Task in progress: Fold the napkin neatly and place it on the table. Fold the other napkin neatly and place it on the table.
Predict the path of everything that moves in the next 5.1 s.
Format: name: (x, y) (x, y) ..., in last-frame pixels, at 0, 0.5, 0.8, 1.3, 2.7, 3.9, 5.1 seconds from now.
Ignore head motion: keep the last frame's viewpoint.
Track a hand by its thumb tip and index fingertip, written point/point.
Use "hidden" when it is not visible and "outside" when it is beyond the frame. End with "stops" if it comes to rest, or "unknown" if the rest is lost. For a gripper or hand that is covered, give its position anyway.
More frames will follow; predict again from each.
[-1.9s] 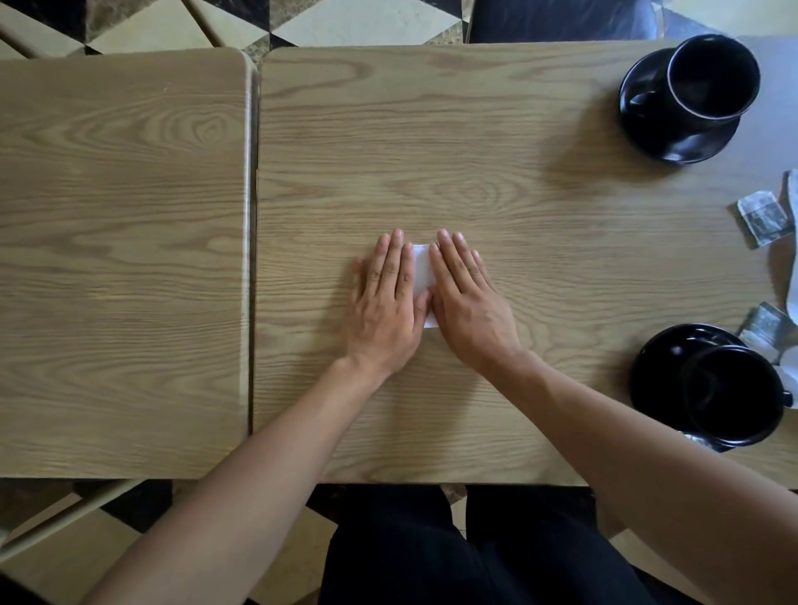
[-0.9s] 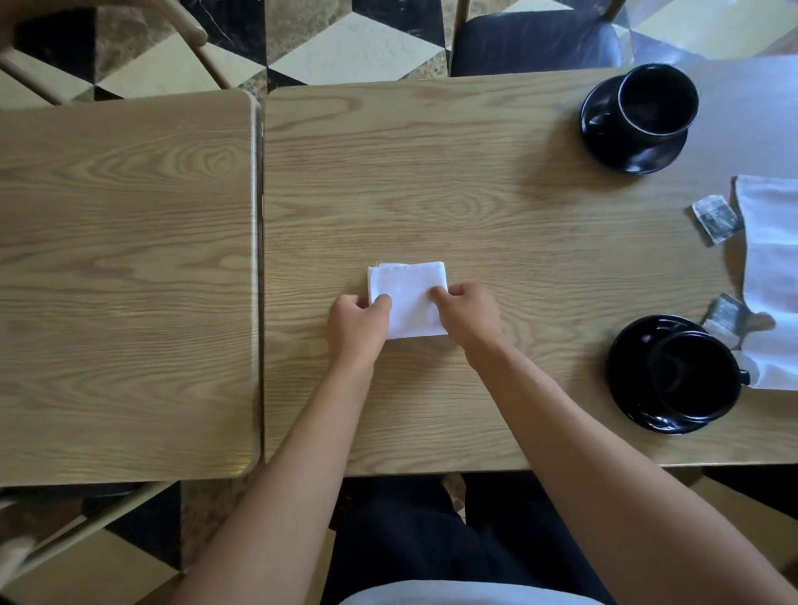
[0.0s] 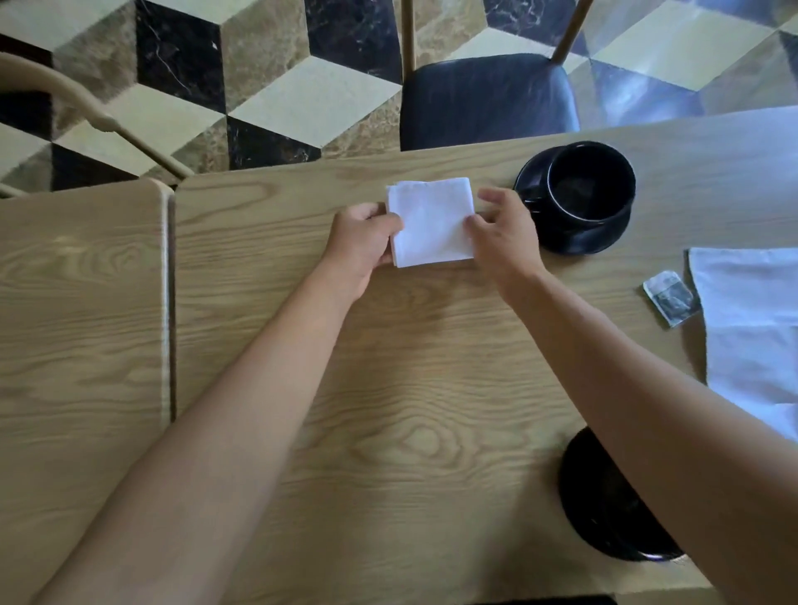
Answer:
white cloth napkin: (754, 331) (754, 331) (754, 331) (754, 331) (786, 361) outside outside
left hand: (399, 230)/(402, 216) (407, 230)/(394, 194) (411, 291)/(394, 262) (625, 404)/(600, 370) outside outside outside
right hand: (471, 221)/(471, 203) (456, 241)/(467, 199) (496, 285)/(502, 251) (757, 441)/(755, 412) outside unknown

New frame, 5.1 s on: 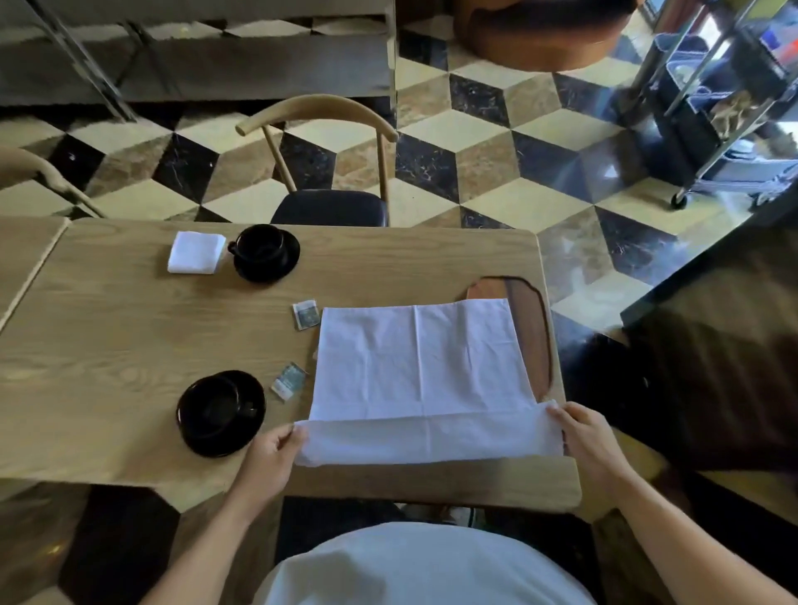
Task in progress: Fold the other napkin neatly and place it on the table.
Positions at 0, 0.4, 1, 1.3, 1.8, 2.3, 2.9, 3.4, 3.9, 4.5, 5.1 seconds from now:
white cloth napkin: (421, 380) (417, 362) (415, 347) (416, 347) (416, 344) (418, 345) (421, 345) (431, 347) (439, 345) (401, 328) (329, 97)
left hand: (304, 422)/(298, 451) (311, 350)/(311, 365) (323, 314)/(322, 315) (325, 314)/(324, 314) (337, 310)/(327, 297) (387, 383)/(373, 351) (392, 394)/(381, 369) (507, 400)/(508, 395) (499, 378)/(496, 384) (380, 305)/(385, 308) outside
right hand: (549, 404)/(544, 426) (524, 334)/(519, 340) (507, 298)/(507, 305) (506, 299)/(509, 303) (507, 301)/(519, 295) (460, 369)/(468, 341) (508, 375)/(515, 357) (525, 391)/(526, 382) (520, 376)/(506, 351) (475, 290)/(480, 288) outside/(422, 4)

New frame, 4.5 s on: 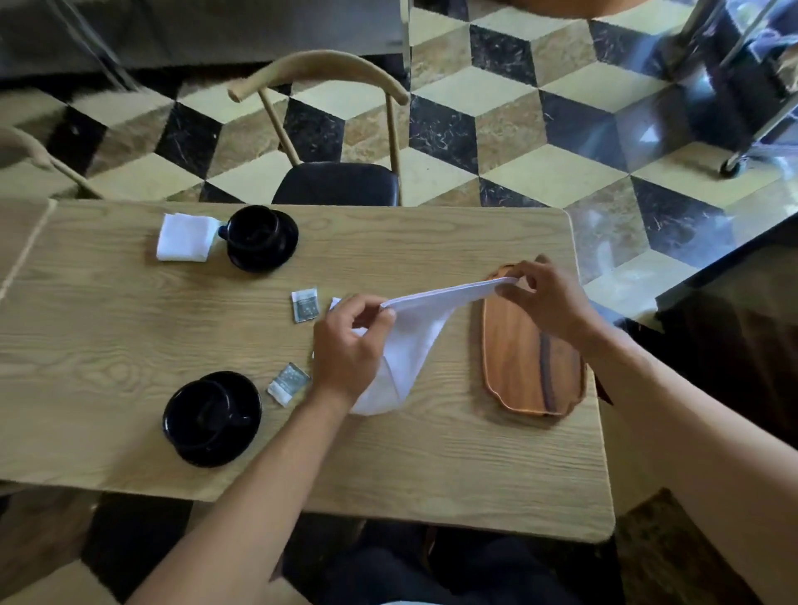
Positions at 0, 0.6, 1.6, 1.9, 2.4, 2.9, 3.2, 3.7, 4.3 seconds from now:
white cloth napkin: (405, 337) (300, 41) (404, 373) (408, 348) (412, 340) stops
left hand: (381, 309)/(385, 313) outside (337, 428)/(339, 436) (347, 326)/(350, 333) (353, 293)/(356, 300) (361, 306)/(353, 291) (386, 368)/(381, 340) (409, 393)/(385, 343) (353, 406)/(350, 400)
right hand: (496, 285)/(501, 282) outside (470, 410)/(481, 423) (463, 316)/(468, 327) (459, 286)/(461, 281) (440, 294)/(449, 276) (400, 359)/(403, 331) (409, 366)/(419, 329) (459, 397)/(456, 376)

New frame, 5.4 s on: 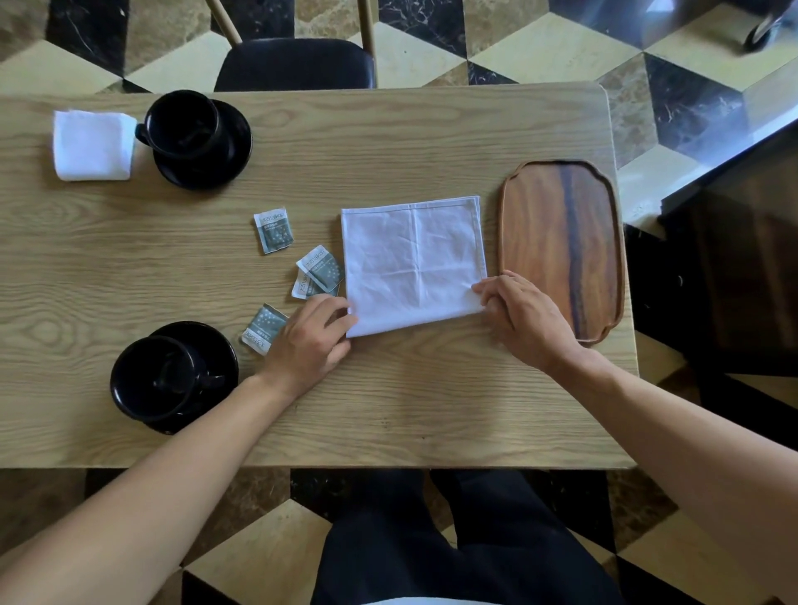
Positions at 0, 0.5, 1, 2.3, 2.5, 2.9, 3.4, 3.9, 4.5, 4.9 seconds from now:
white cloth napkin: (415, 264) (415, 259) (413, 279) (411, 280) (410, 281) (410, 281) (411, 281) (405, 284) (411, 282) (415, 278)
left hand: (340, 332)/(345, 320) (338, 318)/(344, 312) (339, 317)/(345, 305) (334, 267)/(332, 277) (335, 270)/(334, 280) (335, 272)/(332, 283) (394, 291)/(379, 256) (402, 297)/(382, 256) (419, 324)/(401, 272) (439, 308)/(398, 256)
right hand: (493, 299)/(490, 305) (491, 323)/(483, 306) (492, 311)/(489, 301) (478, 240)/(489, 246) (479, 243)/(486, 244) (480, 243)/(484, 244) (406, 284)/(405, 247) (414, 280)/(409, 244) (456, 277)/(480, 266) (455, 272)/(470, 280)

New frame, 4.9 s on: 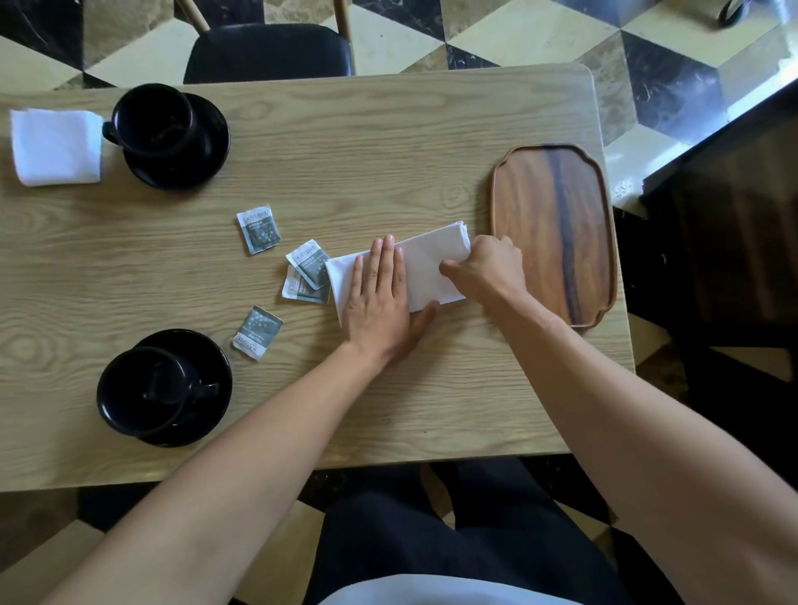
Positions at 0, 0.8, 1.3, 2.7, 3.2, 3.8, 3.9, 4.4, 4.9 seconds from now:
white cloth napkin: (408, 272) (357, 278) (362, 284) (364, 288) (377, 342) (348, 364) (348, 367) (341, 378) (340, 378)
left hand: (434, 301)/(390, 250) (374, 342)/(316, 291) (322, 318)/(325, 280) (349, 316)/(330, 316) (358, 364)/(358, 374) (330, 368)/(321, 356) (325, 371)/(312, 350) (313, 394)/(297, 353) (321, 402)/(312, 356)
right hand: (449, 263)/(464, 271) (355, 290)/(368, 261) (378, 286)/(370, 273) (381, 309)/(396, 289) (381, 349)/(382, 346) (350, 341)/(347, 352) (357, 346)/(353, 359) (364, 360)/(377, 335) (355, 389)/(350, 355)

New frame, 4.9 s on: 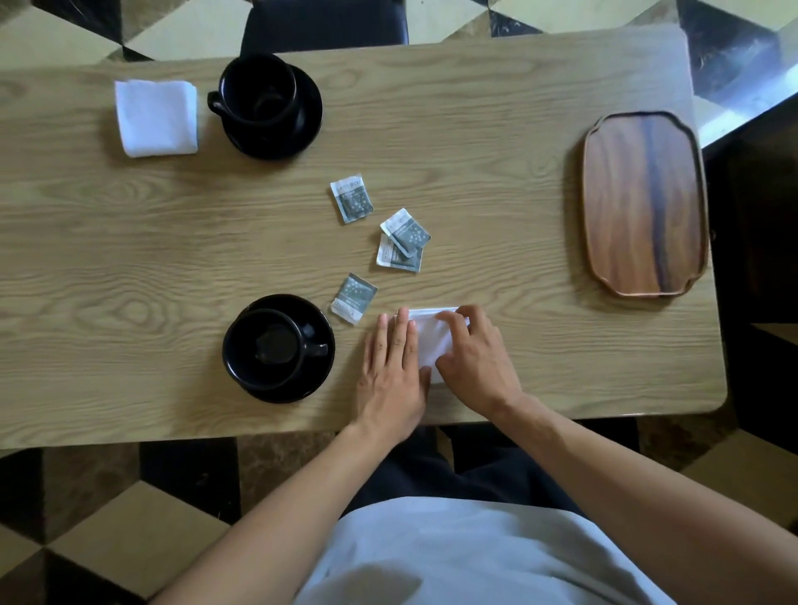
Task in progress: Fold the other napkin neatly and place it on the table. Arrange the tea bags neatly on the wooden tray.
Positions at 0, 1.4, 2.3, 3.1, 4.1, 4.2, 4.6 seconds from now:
green and white tea bag: (353, 298) (388, 303) (607, 369) outside outside outside (690, 221)
green and white tea bag: (405, 232) (423, 261) (657, 350) outside outside outside (705, 142)
left hand: (418, 364)/(407, 321) (382, 294)/(371, 281) (607, 376)/(609, 366) outside outside outside (693, 232)/(694, 231)
right hand: (451, 352)/(444, 321) (426, 260)/(435, 263) (658, 345)/(648, 344) outside outside outside (700, 137)/(710, 138)

